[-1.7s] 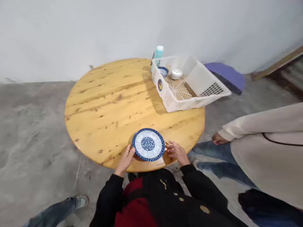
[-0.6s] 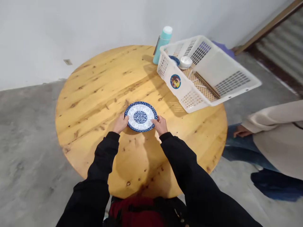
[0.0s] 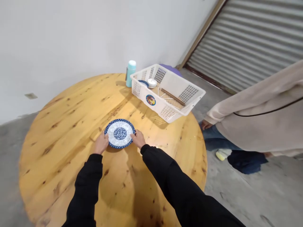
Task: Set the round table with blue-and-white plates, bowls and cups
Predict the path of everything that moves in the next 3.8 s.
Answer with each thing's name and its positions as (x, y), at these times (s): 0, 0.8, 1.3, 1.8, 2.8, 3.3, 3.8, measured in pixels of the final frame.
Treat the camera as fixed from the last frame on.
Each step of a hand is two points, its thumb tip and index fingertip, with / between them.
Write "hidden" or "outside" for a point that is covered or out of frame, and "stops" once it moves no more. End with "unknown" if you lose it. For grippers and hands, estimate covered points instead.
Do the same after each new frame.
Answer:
blue-and-white plate: (120, 133) (119, 131) (119, 130) (124, 131) (178, 184) (177, 183) (177, 182)
left hand: (107, 134)/(109, 134) (109, 133)/(104, 129) (106, 131)/(103, 128) (109, 140)/(108, 133) (171, 197)/(166, 200) unknown
right hand: (131, 134)/(131, 134) (132, 132)/(131, 128) (132, 131)/(131, 126) (139, 132)/(138, 124) (190, 179)/(181, 167) unknown

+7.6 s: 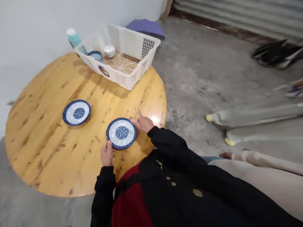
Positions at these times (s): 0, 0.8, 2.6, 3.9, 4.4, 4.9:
blue-and-white plate: (77, 112) (77, 112) hidden (34, 157) (44, 156) (56, 156)
left hand: (112, 145)/(115, 147) (99, 175)/(101, 174) (9, 192)/(22, 188) (53, 147)/(57, 148) (61, 145)/(57, 144) (67, 145)/(63, 146)
right hand: (135, 126)/(137, 119) (144, 137)/(142, 137) unknown

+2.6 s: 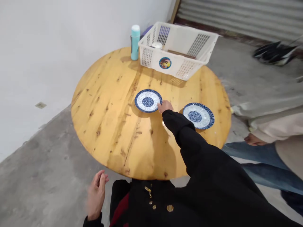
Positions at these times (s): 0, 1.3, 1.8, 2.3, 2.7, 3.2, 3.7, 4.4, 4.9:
blue-and-white plate: hidden (135, 130) (141, 131) (146, 131) stops
left hand: (105, 173)/(105, 172) (128, 126)/(128, 129) (132, 125)/(127, 125) (138, 125)/(133, 127) (136, 127)/(133, 129) (135, 128)/(133, 131) (136, 126)/(135, 129) (132, 113)/(131, 115) (125, 122)/(125, 124)

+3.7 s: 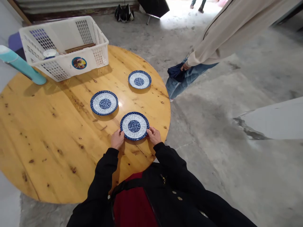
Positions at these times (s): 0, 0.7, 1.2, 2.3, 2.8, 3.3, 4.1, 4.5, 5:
blue-and-white plate: (104, 103) (104, 103) (104, 103) (104, 105) (106, 105) (104, 157) (81, 172) (80, 166) (80, 164)
left hand: (123, 132)/(125, 134) (109, 128)/(109, 130) (113, 140)/(114, 142) (104, 150)/(105, 152) (93, 145)/(96, 145) (89, 165)/(91, 170) (67, 172)/(72, 167) (66, 163)/(72, 160) (68, 160)/(72, 161)
right hand: (147, 129)/(144, 127) (156, 137)/(156, 136) (154, 140)/(153, 138) (118, 104)/(119, 104) (120, 106)/(119, 105) (120, 153)/(117, 150) (100, 173)/(100, 169) (97, 169)/(98, 165) (99, 167)/(100, 163)

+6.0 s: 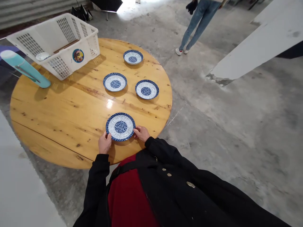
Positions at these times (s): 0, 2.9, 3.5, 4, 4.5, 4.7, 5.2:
blue-and-white plate: (121, 127) (115, 132) stops
blue-and-white plate: (115, 83) (90, 111) (72, 130) (70, 128) (67, 127) (68, 125) (68, 123)
left hand: (110, 133)/(111, 135) (74, 143)/(77, 142) (62, 140)/(63, 137) (59, 141)/(61, 140) (61, 137)/(63, 138) (60, 135)/(61, 137) (59, 134)/(61, 135)
right hand: (133, 129)/(132, 131) (97, 118)/(100, 118) (81, 131)/(83, 131) (79, 128)/(84, 129) (77, 133)/(80, 128) (76, 131)/(77, 127) (85, 134)/(85, 129)

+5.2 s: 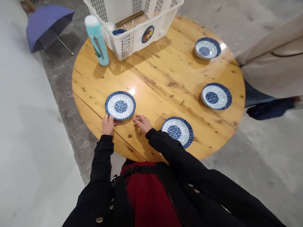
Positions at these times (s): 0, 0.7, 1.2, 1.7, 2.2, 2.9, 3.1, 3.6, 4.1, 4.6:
right hand: (135, 122)/(134, 116) (135, 132)/(134, 128) (136, 135)/(135, 131) (137, 135)/(135, 131) (136, 141)/(132, 138) (138, 143)/(135, 140) (138, 142)/(135, 139) (138, 141)/(135, 137) (139, 144)/(136, 141) (133, 147)/(130, 144)

